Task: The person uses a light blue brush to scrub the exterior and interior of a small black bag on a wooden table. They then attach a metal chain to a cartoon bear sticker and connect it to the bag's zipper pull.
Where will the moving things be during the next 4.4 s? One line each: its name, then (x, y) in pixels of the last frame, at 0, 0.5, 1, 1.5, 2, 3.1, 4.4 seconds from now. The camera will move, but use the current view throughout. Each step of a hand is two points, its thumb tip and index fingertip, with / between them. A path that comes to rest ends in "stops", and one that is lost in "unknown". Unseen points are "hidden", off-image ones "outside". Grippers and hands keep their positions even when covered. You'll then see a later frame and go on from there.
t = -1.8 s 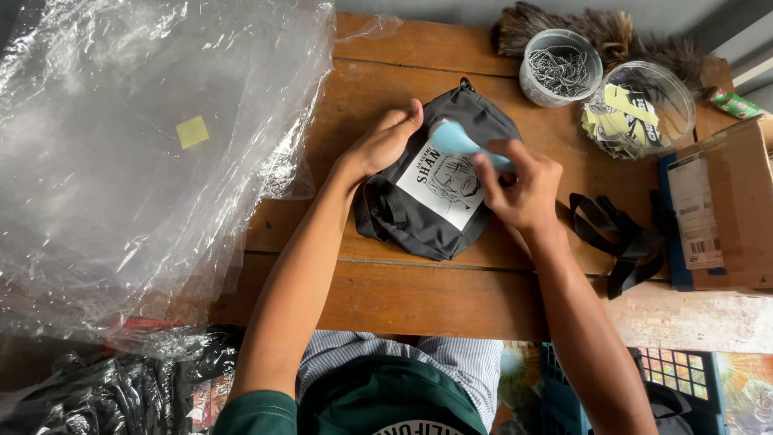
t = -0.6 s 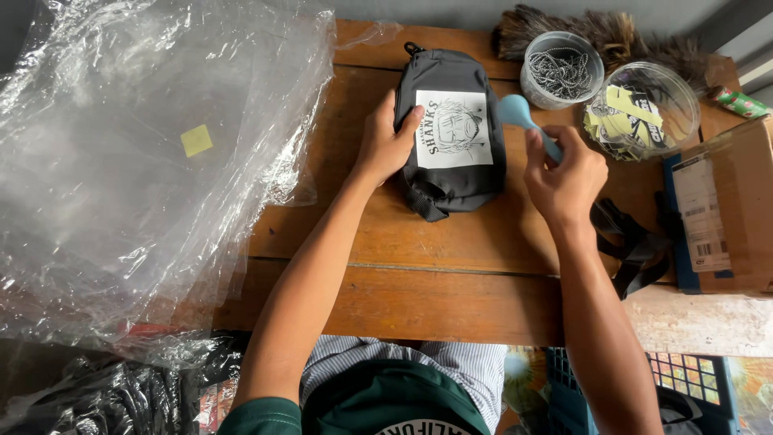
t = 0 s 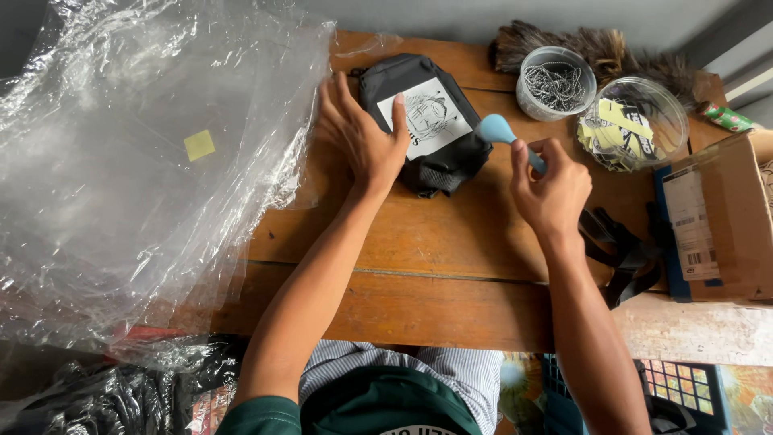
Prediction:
small black bag with white label: (423, 121) (419, 122) (431, 113) (456, 119) (409, 116) (479, 119) (482, 175)
light blue brush: (510, 139) (497, 151) (482, 163) (495, 154) (504, 142) (597, 119) (583, 124)
left hand: (399, 97)/(340, 72) (475, 196)/(437, 186) (443, 187)/(432, 164) (404, 184)/(404, 164) (456, 164)/(438, 126) (478, 163)/(486, 149) (519, 121)/(508, 129)
right hand: (518, 145)/(530, 161) (501, 154)/(515, 162) (488, 165)/(500, 175) (500, 157)/(511, 162) (509, 151)/(515, 160) (540, 134)/(549, 145) (511, 147)/(547, 160)

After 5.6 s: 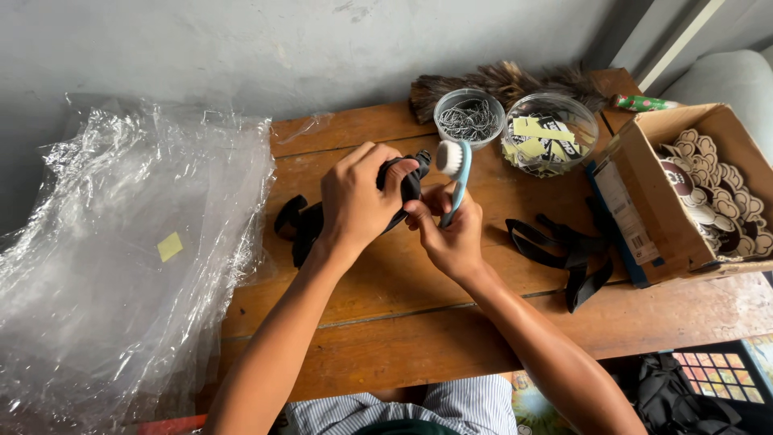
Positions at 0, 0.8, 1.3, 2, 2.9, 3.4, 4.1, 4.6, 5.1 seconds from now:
small black bag with white label: (393, 187) (370, 187) (364, 184) (383, 181) (406, 200) (409, 199) (391, 203) (363, 176) (371, 189)
light blue brush: (460, 176) (449, 173) (425, 190) (433, 187) (368, 280) (386, 268) (430, 246) (422, 214) (379, 236)
left hand: (414, 161)/(400, 167) (382, 213)/(361, 188) (353, 210)/(352, 192) (362, 208)/(355, 193) (329, 213)/(344, 222) (349, 215)/(355, 214) (347, 262)/(347, 237) (335, 237)/(338, 221) (331, 243)/(330, 219)
right hand: (408, 202)/(438, 212) (416, 198)/(445, 205) (396, 226)/(433, 221) (390, 222)/(425, 225) (368, 226)/(386, 248) (397, 228)/(406, 247) (403, 226)/(432, 238) (383, 232)/(430, 218) (390, 246)/(405, 241)

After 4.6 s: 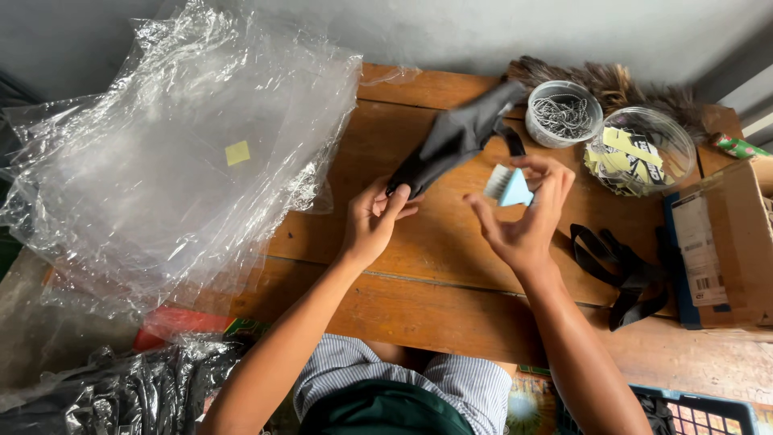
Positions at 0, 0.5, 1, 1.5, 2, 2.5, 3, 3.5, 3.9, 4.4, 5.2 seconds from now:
small black bag with white label: (454, 137) (462, 151) (447, 136) (433, 134) (422, 142) (424, 147) (413, 142) (422, 149) (422, 148) (421, 142) (428, 142)
light blue brush: (515, 190) (459, 200) (424, 209) (521, 163) (523, 155) (511, 158) (498, 167) (496, 167) (462, 187) (442, 198) (435, 203)
left hand: (407, 189)/(413, 175) (404, 193)/(409, 170) (403, 197)/(382, 170) (391, 182)/(373, 147) (404, 190)/(391, 152) (404, 192)/(392, 150) (395, 194)/(385, 157) (400, 200)/(395, 169) (393, 197)/(390, 166) (394, 192)/(392, 167) (389, 183)/(389, 161)
right hand: (468, 196)/(520, 196) (472, 211)/(482, 213) (434, 216)/(456, 215) (526, 180)/(533, 190) (527, 171)/(534, 187) (516, 171)/(520, 188) (506, 182)/(511, 194) (501, 182)/(507, 195) (465, 201)/(479, 203) (446, 209)/(463, 210) (438, 219)/(463, 212)

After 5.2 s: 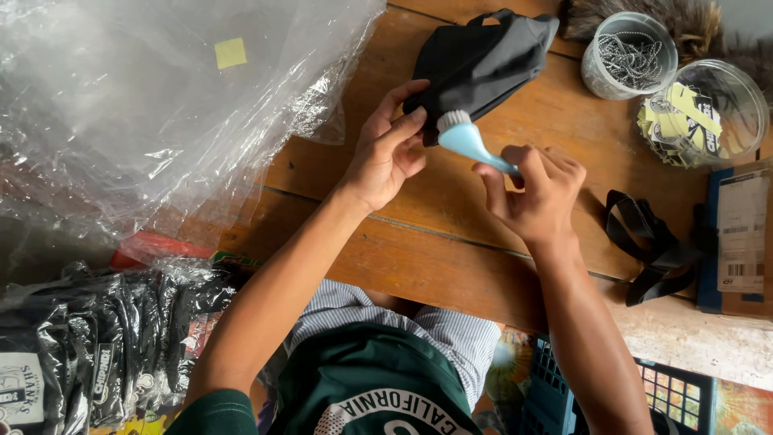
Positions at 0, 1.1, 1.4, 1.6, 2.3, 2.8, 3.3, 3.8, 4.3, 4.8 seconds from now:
small black bag with white label: (481, 66) (468, 68) (463, 67) (462, 66) (473, 106) (523, 80) (515, 101) (520, 61) (480, 57) (588, 82)
light blue brush: (475, 146) (501, 133) (538, 117) (512, 118) (568, 100) (614, 129) (593, 107) (598, 166) (544, 146) (601, 214)
left hand: (425, 114)/(425, 86) (426, 108)/(420, 58) (430, 112)/(421, 59) (422, 110)/(415, 61) (395, 103)/(401, 99) (478, 141)/(476, 105) (491, 140)/(501, 129) (537, 119)/(523, 85) (472, 53)/(469, 51) (547, 133)/(549, 121)
right hand: (476, 166)/(505, 162) (504, 152)/(524, 163) (537, 134)/(549, 155) (511, 137)/(528, 150) (551, 126)/(536, 136) (520, 144)/(565, 152) (503, 154)/(548, 150) (545, 152)/(542, 141) (512, 155)/(536, 179) (535, 156)/(595, 182)

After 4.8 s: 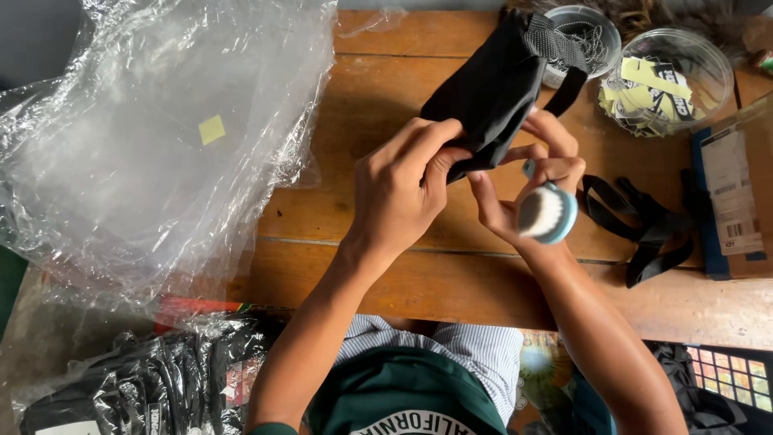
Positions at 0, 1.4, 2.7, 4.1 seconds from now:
small black bag with white label: (493, 92) (393, 111) (433, 115) (440, 109)
light blue brush: (545, 205) (543, 214) (512, 173) (535, 136)
left hand: (464, 145)/(464, 134) (369, 92)/(375, 73) (426, 151)/(404, 136) (397, 195)/(387, 188)
right hand: (472, 165)/(532, 176) (505, 149)/(523, 172) (446, 168)/(466, 170) (452, 154)/(496, 162)

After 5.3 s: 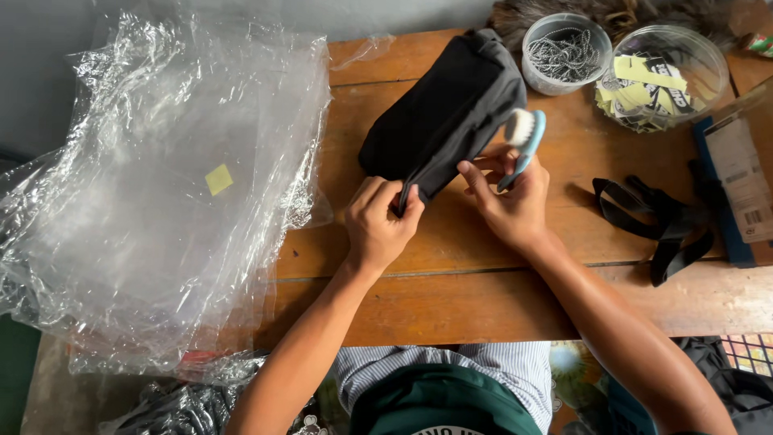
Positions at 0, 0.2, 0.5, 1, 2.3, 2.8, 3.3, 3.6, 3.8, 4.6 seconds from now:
small black bag with white label: (444, 116) (425, 120) (421, 123) (422, 127) (423, 129) (421, 130) (423, 131) (428, 125) (443, 131) (456, 146)
light blue brush: (525, 145) (466, 167) (440, 175) (485, 139) (457, 162) (474, 147) (513, 116) (465, 167) (417, 222) (449, 176)
left hand: (410, 188)/(404, 198) (396, 181)/(392, 192) (403, 181)/(397, 182) (408, 182)/(402, 182) (410, 182)/(406, 184) (410, 183)/(406, 185) (414, 182)/(406, 193) (377, 166)/(384, 189) (354, 170)/(368, 198) (372, 182)/(380, 208)
right hand: (463, 164)/(495, 170) (467, 185)/(482, 186) (455, 189)/(467, 191) (489, 156)/(504, 157) (468, 175)/(480, 175) (484, 165)/(493, 163) (513, 127)/(526, 138) (484, 186)/(489, 181) (443, 234)/(440, 220) (464, 192)/(468, 183)

